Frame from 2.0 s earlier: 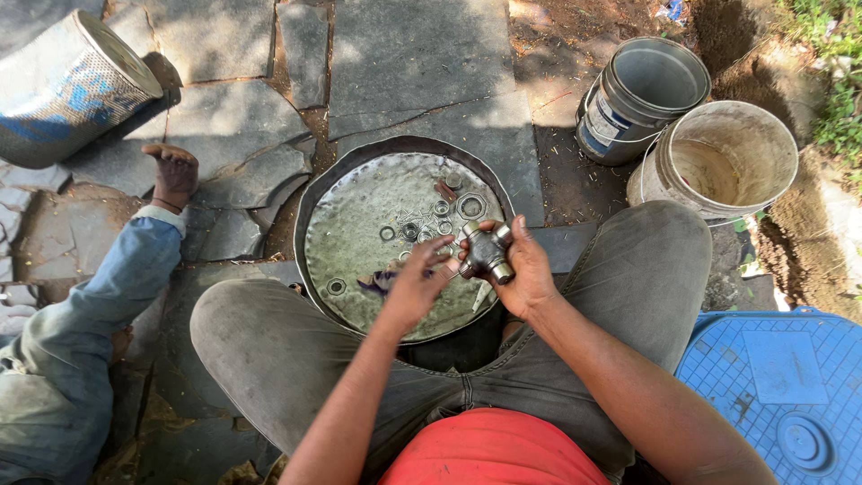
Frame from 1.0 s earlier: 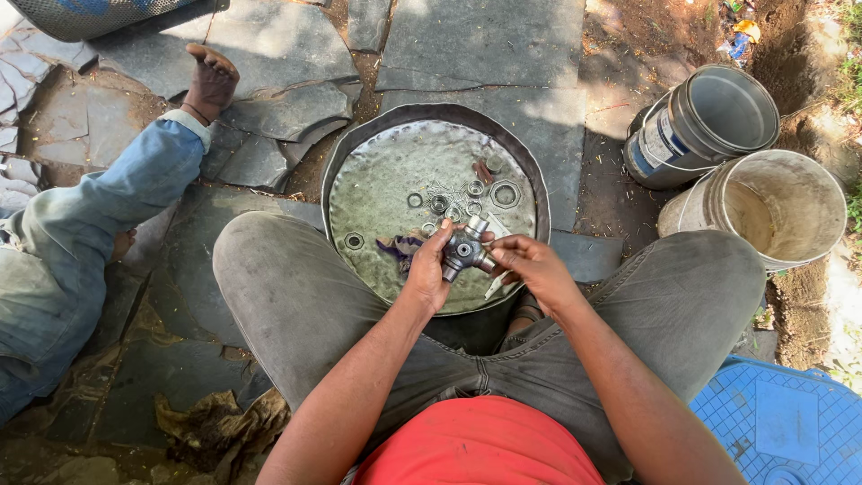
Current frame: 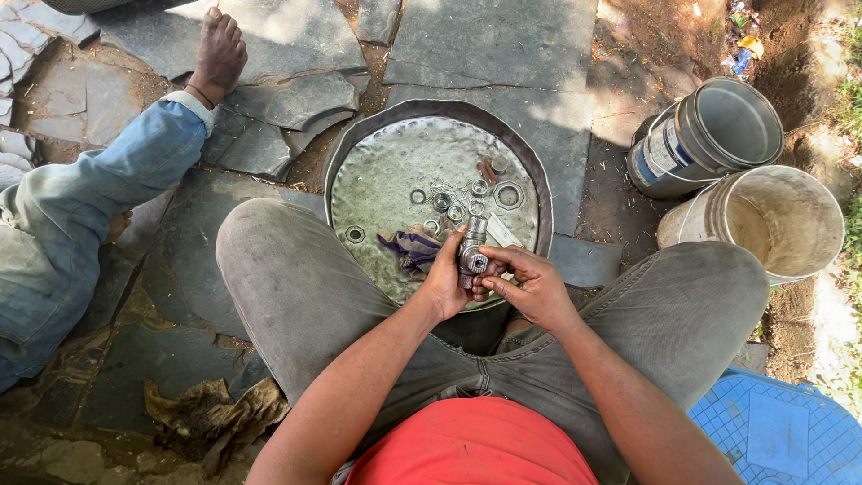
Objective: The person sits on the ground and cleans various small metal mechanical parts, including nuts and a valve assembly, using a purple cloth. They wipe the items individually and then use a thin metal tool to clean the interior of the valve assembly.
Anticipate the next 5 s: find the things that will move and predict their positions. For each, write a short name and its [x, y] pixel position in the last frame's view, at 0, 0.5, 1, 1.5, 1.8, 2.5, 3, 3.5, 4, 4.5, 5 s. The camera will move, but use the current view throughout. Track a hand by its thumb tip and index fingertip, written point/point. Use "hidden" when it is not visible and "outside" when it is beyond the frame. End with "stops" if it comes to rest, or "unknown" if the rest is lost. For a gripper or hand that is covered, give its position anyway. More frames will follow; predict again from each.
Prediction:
metal cross-shaped joint (valve assembly): [473, 252] [474, 253] [474, 251] [473, 247] [472, 244] [416, 175] [400, 153] [403, 147] [407, 143] [419, 147] [422, 164]
purple cloth: [409, 251] [409, 251] [409, 251] [409, 251] [409, 251] [409, 251] [444, 250] hidden hidden hidden [379, 245]
thin metal rod: hidden hidden hidden hidden hidden hidden hidden [463, 251] [463, 251] [486, 224] [518, 186]
left hand: [459, 226]/[485, 264] [460, 228]/[487, 261] [458, 225]/[482, 250] [454, 220]/[474, 235] [452, 218]/[476, 225] [389, 153]/[416, 161] [368, 138]/[397, 143] [371, 128]/[397, 135] [377, 125]/[405, 133] [389, 128]/[417, 136] [396, 141]/[426, 162]
right hand: [488, 280]/[480, 248] [486, 281]/[480, 251] [488, 279]/[484, 249] [493, 277]/[490, 246] [496, 275]/[492, 246] [506, 218]/[516, 218] [462, 269]/[467, 239] [412, 268]/[419, 257] [477, 251]/[476, 244] [468, 273]/[469, 271] [528, 176]/[526, 173]

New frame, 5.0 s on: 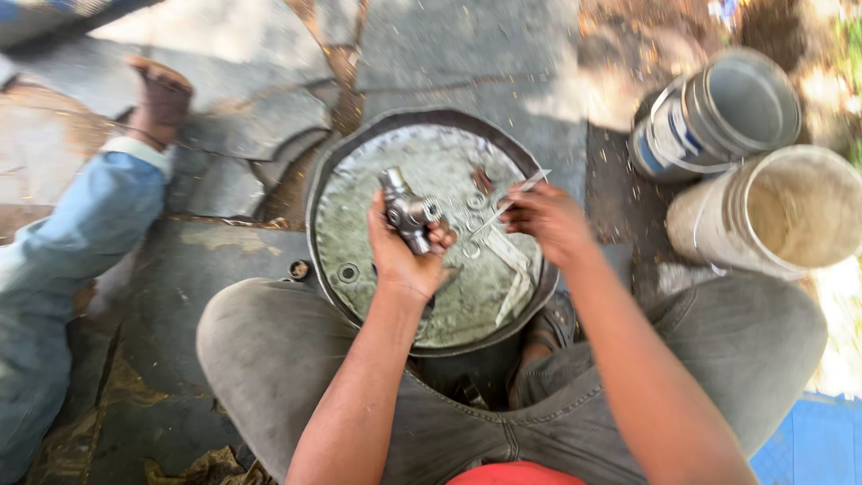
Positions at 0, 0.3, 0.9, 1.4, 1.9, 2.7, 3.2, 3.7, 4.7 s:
metal cross-shaped joint (valve assembly): [408, 213] [408, 241] [415, 259] [419, 258] [418, 253] [425, 256] stops
thin metal rod: [509, 206] [593, 234] [539, 264] [537, 260] [528, 264] [494, 271] [497, 270] [496, 268] [480, 279]
left hand: [376, 193]/[412, 210] [379, 216]/[415, 245] [389, 240]/[424, 259] [392, 238]/[425, 255] [391, 234]/[422, 248] [405, 232]/[430, 247] [409, 232]/[432, 247] stops
right hand: [519, 196]/[515, 192] [611, 223]/[605, 227] [543, 269]/[537, 261] [545, 282]/[525, 248] [525, 271]/[518, 258] [524, 280]/[508, 271] [516, 284]/[503, 273] [527, 283]/[508, 267] [507, 293]/[491, 288]

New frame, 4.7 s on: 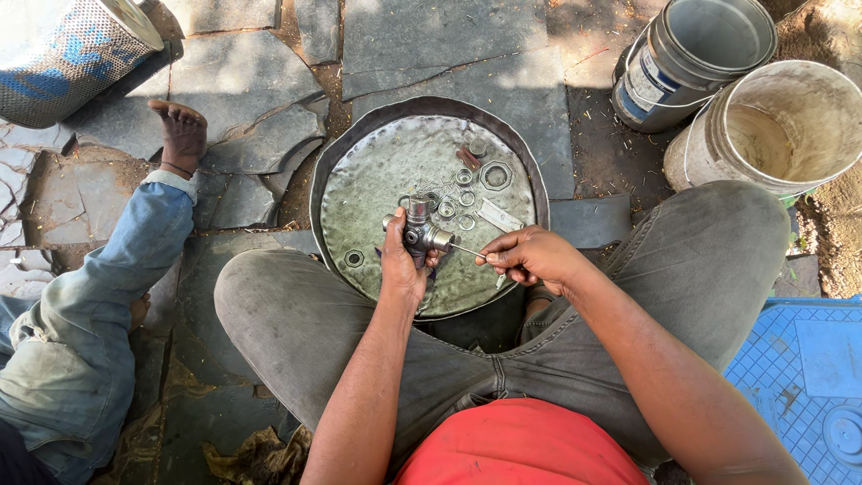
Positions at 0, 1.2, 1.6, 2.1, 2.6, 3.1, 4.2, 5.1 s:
metal cross-shaped joint (valve assembly): [419, 234] [445, 233] [446, 234] [447, 235] [445, 234] [442, 233] [414, 236] [421, 236]
thin metal rod: [469, 251] [449, 244] [445, 251] [447, 251] [446, 251] [444, 249] [508, 232] [484, 252]
left hand: [398, 211]/[421, 221] [436, 217]/[445, 239] [440, 218]/[448, 236] [437, 216]/[446, 236] [432, 215]/[444, 231] [427, 214]/[438, 231] [389, 211]/[418, 246] [394, 213]/[423, 231]
right hand: [494, 261]/[481, 259] [470, 260]/[461, 252] [467, 263]/[461, 256] [469, 265]/[463, 257] [475, 264]/[462, 262] [470, 261]/[464, 249] [511, 231]/[507, 220] [486, 256]/[473, 247]

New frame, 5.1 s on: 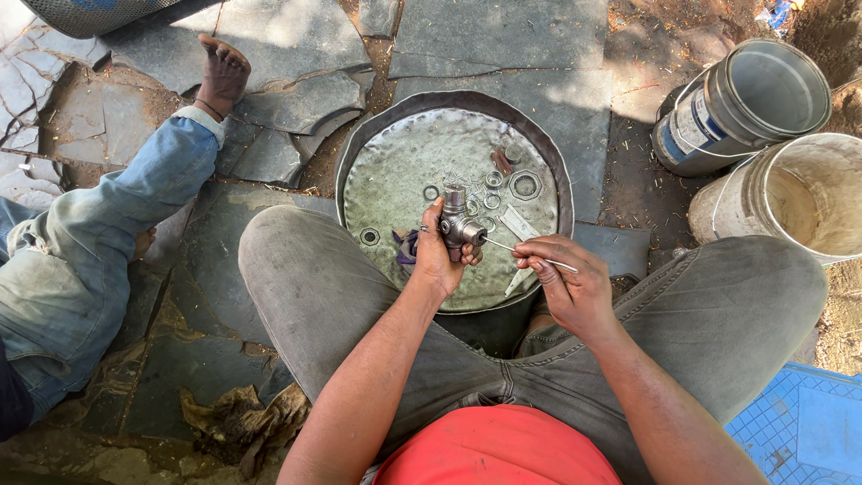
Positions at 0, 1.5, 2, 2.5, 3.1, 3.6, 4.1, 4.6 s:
metal cross-shaped joint (valve assembly): [458, 226] [452, 224] [448, 222] [449, 221] [482, 235] [492, 237] [485, 235] [478, 231]
thin metal rod: [529, 255] [532, 240] [543, 250] [540, 248] [482, 229] [479, 238] [481, 237] [498, 239]
left hand: [436, 198]/[461, 222] [430, 197]/[454, 213] [425, 199]/[452, 214] [427, 199]/[455, 216] [474, 212]/[479, 237] [484, 218]/[487, 239] [476, 211]/[481, 233] [467, 205]/[474, 230]
right hand: [531, 259]/[519, 248] [544, 239]/[528, 235] [552, 254]/[537, 248] [555, 252]/[543, 247] [517, 257]/[504, 247] [511, 259]/[499, 245] [518, 255]/[505, 243] [532, 254]/[519, 242]

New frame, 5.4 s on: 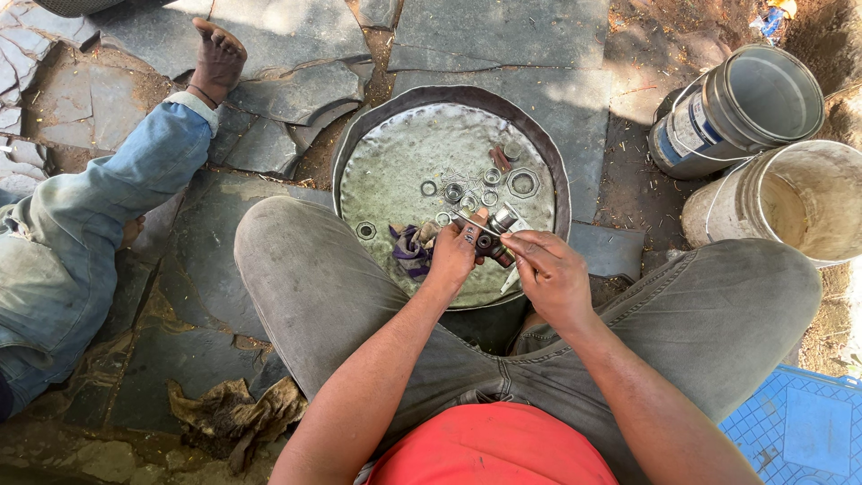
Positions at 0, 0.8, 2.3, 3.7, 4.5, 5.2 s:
metal cross-shaped joint (valve assembly): [489, 237] [473, 226] [451, 221] [461, 220] [484, 223] [497, 225]
thin metal rod: [482, 228] [498, 231] [550, 253] [511, 238] [514, 242] [524, 244]
left hand: [482, 213]/[485, 232] [461, 201]/[470, 224] [426, 194]/[457, 220] [442, 196]/[463, 217] [480, 210]/[486, 226] [499, 212]/[493, 237]
right hand: [517, 255]/[504, 237] [527, 247]/[518, 236] [561, 261]/[553, 248] [531, 248]/[524, 236] [537, 247]/[529, 241] [540, 248]/[534, 244]

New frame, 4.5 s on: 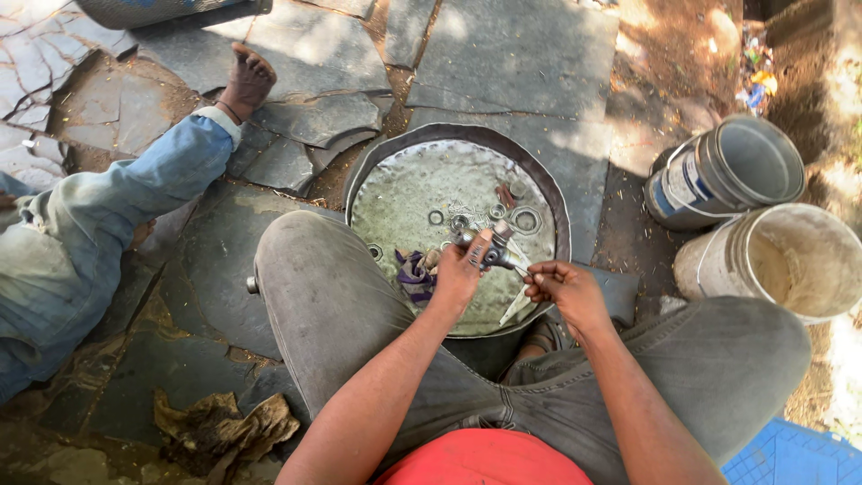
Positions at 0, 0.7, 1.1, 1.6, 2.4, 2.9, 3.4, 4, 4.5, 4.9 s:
metal cross-shaped joint (valve assembly): [490, 249] [503, 251] [496, 249] [492, 250] [461, 229] [473, 238] [473, 237] [480, 243] stops
left hand: [488, 236]/[492, 252] [506, 239]/[498, 264] [495, 233]/[497, 253] [485, 227]/[490, 246] [446, 208]/[464, 231] [460, 214]/[473, 237] [460, 213]/[473, 235] [471, 219]/[481, 237] [466, 217]/[476, 241] [469, 218]/[476, 243]
right hand: [539, 276]/[532, 270] [542, 277]/[537, 273] [543, 280]/[540, 273] [527, 279]/[515, 292] [548, 282]/[539, 266] [532, 281]/[530, 267] [548, 280]/[537, 277] [540, 287]/[538, 282] [530, 284]/[532, 275] [537, 288]/[524, 290]

